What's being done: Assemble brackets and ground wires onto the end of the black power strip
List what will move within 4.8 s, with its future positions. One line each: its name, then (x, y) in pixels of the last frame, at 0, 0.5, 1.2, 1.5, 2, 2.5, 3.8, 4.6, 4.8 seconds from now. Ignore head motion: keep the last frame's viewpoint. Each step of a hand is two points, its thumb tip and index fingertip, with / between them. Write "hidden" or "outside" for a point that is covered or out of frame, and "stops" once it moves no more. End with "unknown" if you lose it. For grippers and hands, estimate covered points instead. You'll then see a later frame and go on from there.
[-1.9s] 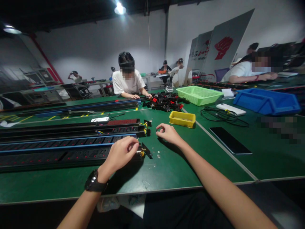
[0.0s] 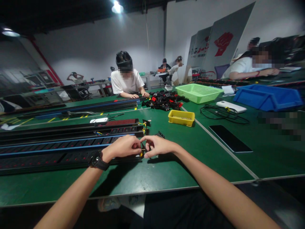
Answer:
black angle bracket: (148, 148) (149, 147) (149, 144) (148, 139) (144, 144) (146, 147) (159, 132) (162, 132) (163, 130)
brass screw: hidden (143, 149) (141, 149) (141, 150) hidden hidden hidden (156, 150) (156, 150)
left hand: (141, 150)/(138, 151) (140, 150)/(138, 152) (140, 152)/(137, 151) (140, 152)/(136, 151) (139, 152)/(135, 153) (137, 150)/(134, 153) (154, 150)/(151, 152) (151, 175)/(150, 181) (151, 174)/(150, 179)
right hand: (145, 159)/(140, 146) (146, 158)/(142, 145) (146, 156)/(143, 144) (148, 143)/(145, 134) (145, 149)/(145, 138) (148, 151)/(147, 141) (160, 130)/(158, 126) (161, 132)/(163, 127) (161, 134)/(163, 127)

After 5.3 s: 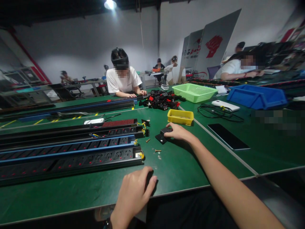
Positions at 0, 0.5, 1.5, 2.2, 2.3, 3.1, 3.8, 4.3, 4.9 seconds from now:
black angle bracket: (166, 132) (165, 133) hidden (152, 128) (152, 128) (151, 131) (148, 130) hidden hidden
black angle bracket: (161, 138) (162, 140) (171, 136) stops
left hand: (154, 177)/(153, 173) (153, 177)/(152, 171) (154, 177)/(152, 176) (153, 178)/(152, 179) stops
right hand: (165, 135)/(165, 128) (165, 135)/(165, 132) (144, 130)/(150, 134) (157, 129)/(159, 132) (157, 129)/(160, 133) (154, 134)/(154, 134) (147, 130)/(147, 127) (142, 129)/(143, 129) (139, 130)/(141, 131)

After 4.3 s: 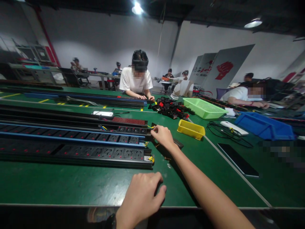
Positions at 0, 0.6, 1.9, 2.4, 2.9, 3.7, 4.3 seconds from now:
left hand: (162, 187)/(161, 187) (162, 187)/(160, 188) (163, 187)/(161, 190) (162, 192)/(160, 193) (163, 193)/(161, 193) (165, 195)/(162, 193) (162, 190)/(161, 191)
right hand: (153, 132)/(153, 132) (149, 132)/(150, 133) (159, 125)/(158, 125) (160, 125)/(159, 124) (155, 125)/(154, 127) (151, 123)/(152, 123) (154, 122)/(155, 122)

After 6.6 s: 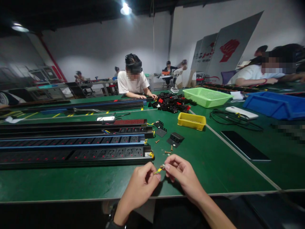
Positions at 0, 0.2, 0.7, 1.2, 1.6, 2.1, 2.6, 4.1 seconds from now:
short green-yellow ground wire: (159, 170) (158, 168) (157, 168) (156, 167) (154, 170) (154, 171) (151, 169) (150, 169)
right hand: (164, 164)/(166, 166) (162, 167)/(164, 165) (157, 172)/(158, 168) (159, 170)/(159, 167) (159, 170)/(159, 168) (159, 172)/(158, 169) (159, 173)/(158, 170) (170, 166)/(163, 160)

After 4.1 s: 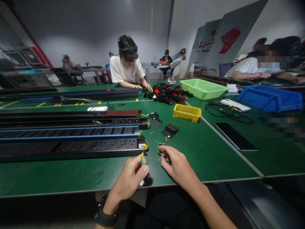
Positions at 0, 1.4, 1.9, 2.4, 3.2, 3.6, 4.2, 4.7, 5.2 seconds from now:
right hand: (163, 157)/(156, 152) (165, 157)/(160, 157) stops

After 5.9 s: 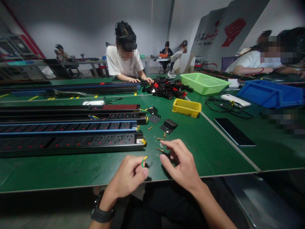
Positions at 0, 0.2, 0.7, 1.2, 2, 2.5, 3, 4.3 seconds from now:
short green-yellow ground wire: (143, 163) (147, 167) (150, 158) (148, 161) (149, 158) (151, 158) (152, 156) (154, 160)
left hand: (150, 168)/(138, 175) (151, 175)/(140, 177) (151, 167)/(144, 172) (148, 161)/(142, 169) (148, 162)/(141, 173) (148, 166)/(141, 174) (151, 163)/(149, 175) (153, 170)/(154, 180)
right hand: (163, 156)/(159, 144) (153, 168)/(148, 159) (157, 163)/(154, 163) (154, 164)/(151, 163) (155, 163)/(153, 163) (155, 159)/(155, 165) (155, 157)/(156, 163) (157, 153)/(157, 159)

